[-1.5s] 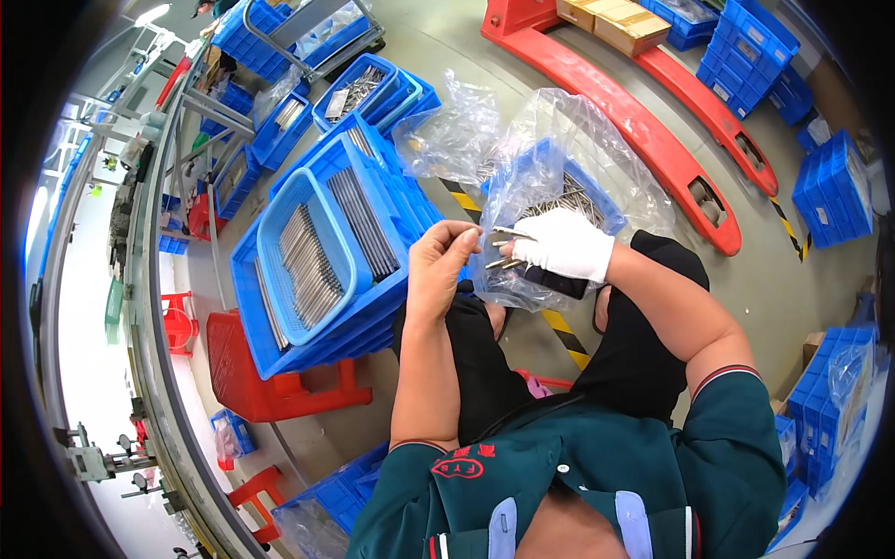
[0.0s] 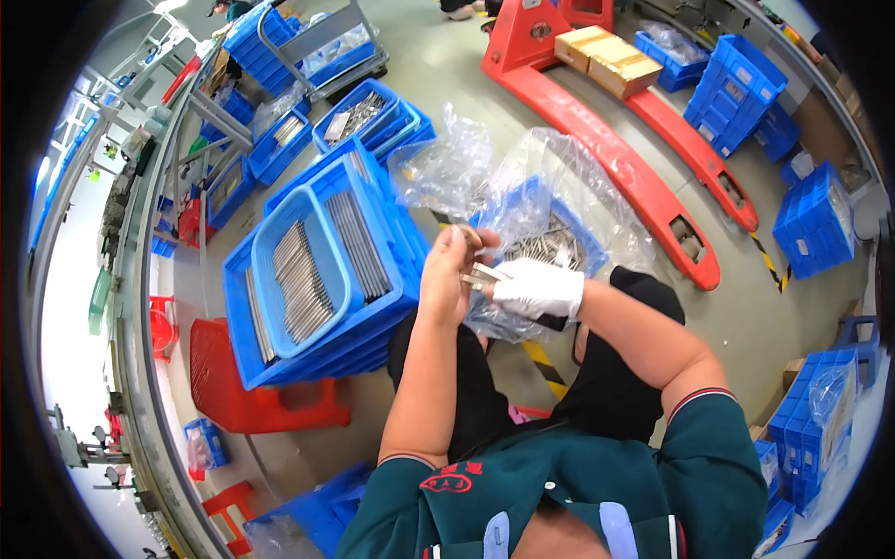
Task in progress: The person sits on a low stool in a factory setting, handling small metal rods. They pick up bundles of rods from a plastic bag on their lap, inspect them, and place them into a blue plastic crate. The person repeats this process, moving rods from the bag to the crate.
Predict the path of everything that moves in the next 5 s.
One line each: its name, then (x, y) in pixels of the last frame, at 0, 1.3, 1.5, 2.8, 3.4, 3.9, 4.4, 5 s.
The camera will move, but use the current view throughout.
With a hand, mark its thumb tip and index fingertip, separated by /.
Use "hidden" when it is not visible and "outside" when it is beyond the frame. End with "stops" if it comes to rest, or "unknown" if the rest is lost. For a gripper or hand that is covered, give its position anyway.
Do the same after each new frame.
bundle of metal rods: (482, 277) (484, 258) (487, 265) (497, 246) (494, 246) (493, 246) (491, 252) (490, 257)
left hand: (464, 234)/(480, 246) (456, 236)/(468, 242) (462, 231)/(457, 237) (466, 248)/(475, 257) (471, 253)/(478, 259) (468, 254)/(474, 254) (469, 255)/(474, 253) (471, 260)/(475, 256)
right hand: (485, 294)/(492, 301) (489, 227)/(488, 230) (492, 246)/(492, 253) (506, 258)/(511, 255) (500, 257)/(509, 259) (503, 257)/(512, 259) (503, 263)/(514, 260) (503, 268)/(515, 266)

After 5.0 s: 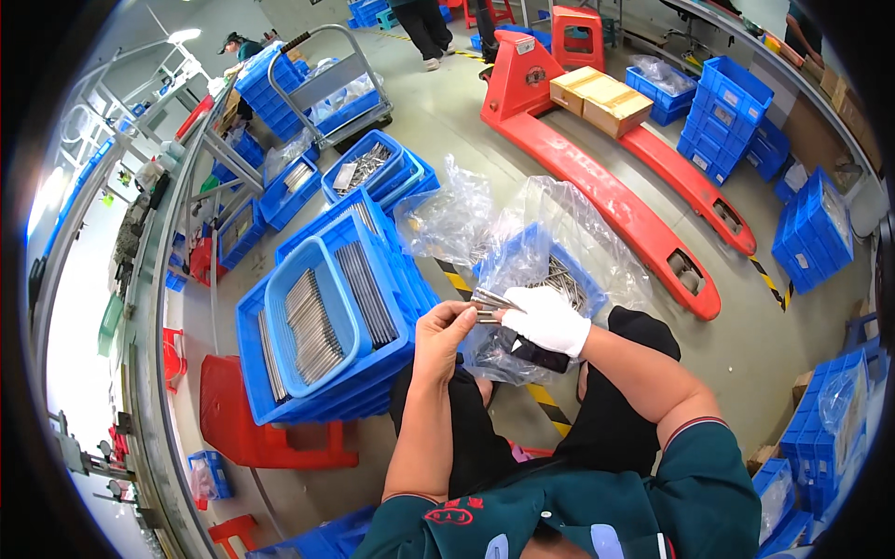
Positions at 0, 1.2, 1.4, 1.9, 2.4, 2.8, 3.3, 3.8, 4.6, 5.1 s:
bundle of metal rods: (491, 306) (495, 304) (492, 309) (491, 320) (493, 326) (494, 333) (484, 331) (475, 336) (485, 305) (308, 313)
left hand: (473, 309)/(477, 305) (466, 302)/(466, 299) (463, 301)/(467, 299) (472, 313)/(473, 311) (470, 308)/(472, 307) (477, 319)/(476, 320) (462, 319)/(466, 315) (449, 318)/(455, 316) (461, 315)/(462, 313) (483, 312)/(484, 309)
right hand: (502, 316)/(514, 313) (505, 312)/(516, 311) (504, 318)/(517, 317) (501, 328)/(514, 324) (500, 333)/(511, 329) (504, 341)/(513, 338) (492, 342)/(503, 338) (487, 344)/(497, 335) (492, 313)/(499, 310) (316, 314)/(323, 305)

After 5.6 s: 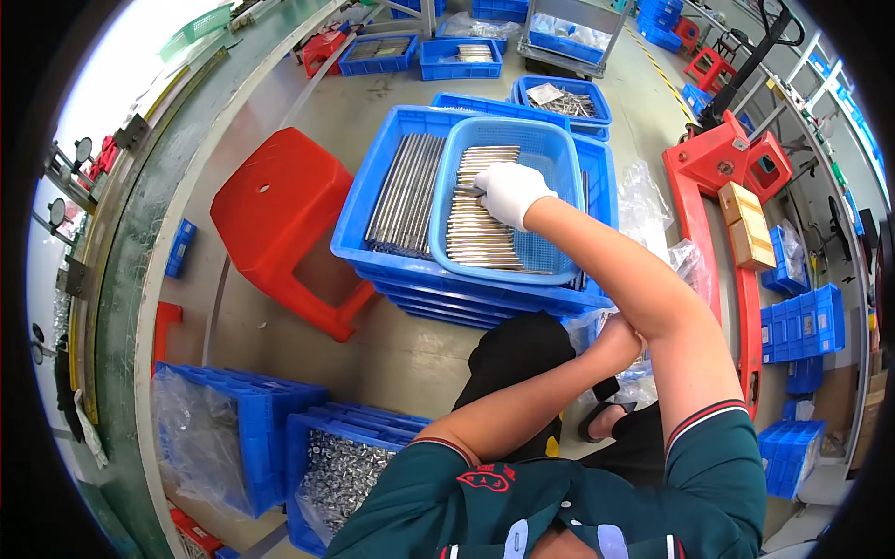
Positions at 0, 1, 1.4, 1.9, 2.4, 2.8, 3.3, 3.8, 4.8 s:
bundle of metal rods: hidden hidden hidden hidden hidden hidden (609, 337) (677, 311) (670, 336)
left hand: (651, 331)/(653, 314) (644, 328)/(639, 327) (651, 322)/(648, 327) (650, 324)/(647, 333) (654, 326)/(648, 334) (655, 327)/(651, 336) (654, 325)/(652, 334) (656, 309)/(655, 317) (658, 330)/(656, 330)
right hand: (492, 196)/(485, 193) (645, 193)/(645, 176) (649, 333)/(645, 330) (610, 339)/(608, 341) (593, 348)/(593, 348) (595, 350)/(597, 349) (615, 344)/(613, 345) (677, 326)/(670, 336) (672, 353)/(665, 356)

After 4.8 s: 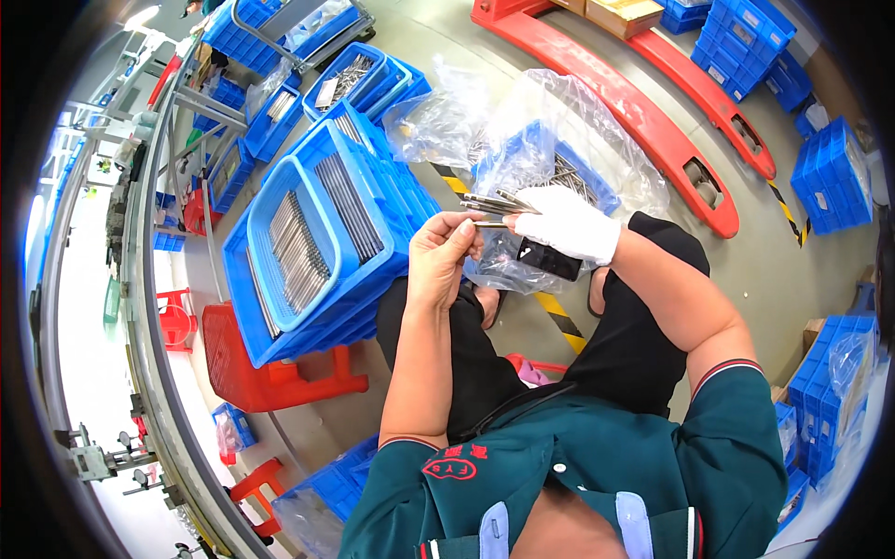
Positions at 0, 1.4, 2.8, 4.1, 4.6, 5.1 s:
bundle of metal rods: (496, 210) (489, 218) (490, 240) (485, 247) stops
left hand: (467, 221)/(476, 218) (457, 220)/(462, 222) stops
right hand: (511, 225)/(521, 227) (506, 224)/(516, 225) (499, 246)/(508, 262) (493, 257)/(509, 264) stops

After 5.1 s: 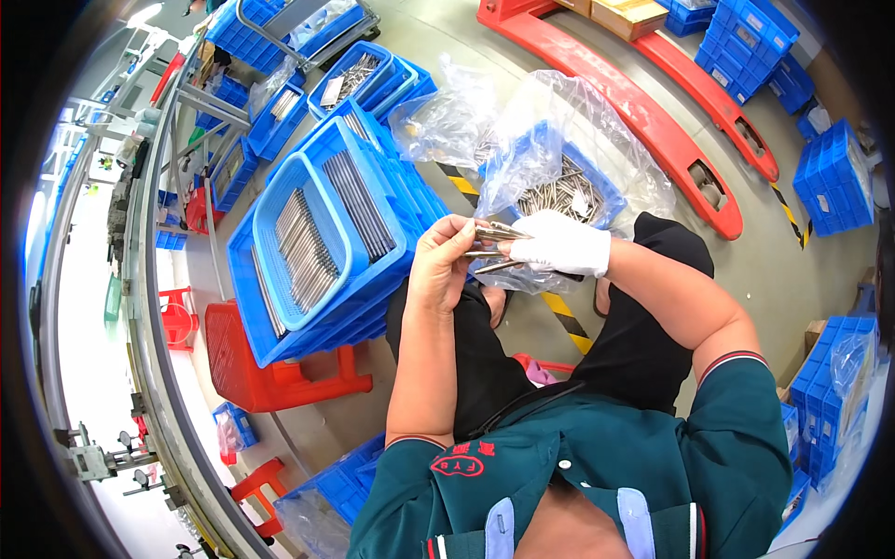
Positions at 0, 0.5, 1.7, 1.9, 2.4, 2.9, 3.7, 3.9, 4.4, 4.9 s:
bundle of metal rods: (496, 245) (502, 244) (499, 242) (508, 242) (502, 258) (470, 217) (471, 191) (482, 223) (498, 262) (484, 243)
left hand: (470, 227)/(478, 224) (463, 219)/(464, 212) (487, 221)/(494, 221) (494, 227)/(496, 223) (492, 218)/(502, 232) (449, 205)/(471, 210) (486, 207)/(478, 202) (454, 204)/(472, 212) (474, 209)/(467, 217) (450, 202)/(444, 210)
right hand: (505, 252)/(521, 259) (510, 251)/(530, 259) (506, 248)/(517, 245) (510, 251)/(513, 246) (495, 276)/(500, 272) (483, 241)/(492, 250) (467, 185)/(468, 206) (483, 181)/(481, 197) (492, 251)/(501, 273) (490, 259)/(494, 265)

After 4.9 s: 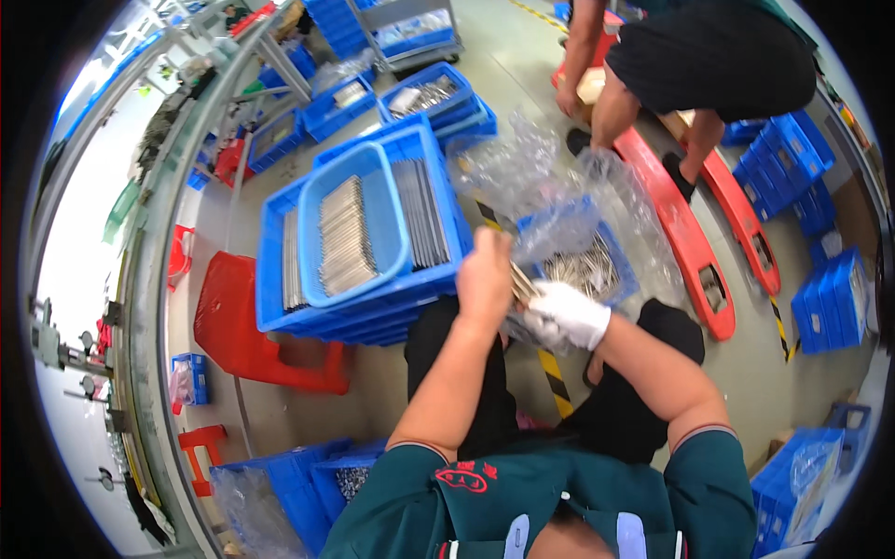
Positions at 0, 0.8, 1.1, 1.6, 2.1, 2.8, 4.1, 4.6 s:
bundle of metal rods: (522, 285) (548, 249) (546, 253) (549, 247) (542, 263) (544, 271) (543, 284) (545, 284)
left hand: (503, 241)/(494, 246) (512, 247)/(524, 255) (520, 253)/(525, 259) (516, 250)/(520, 252) (524, 258)/(524, 260) (519, 254)/(523, 260) (522, 255)/(523, 258) (532, 266)/(525, 269)
right hand: (523, 301)/(524, 307) (556, 264)/(562, 267) (555, 267)/(560, 266) (557, 261)/(563, 261) (551, 274)/(561, 272) (552, 277)/(552, 286) (545, 277)/(553, 299) (545, 281)/(553, 288)

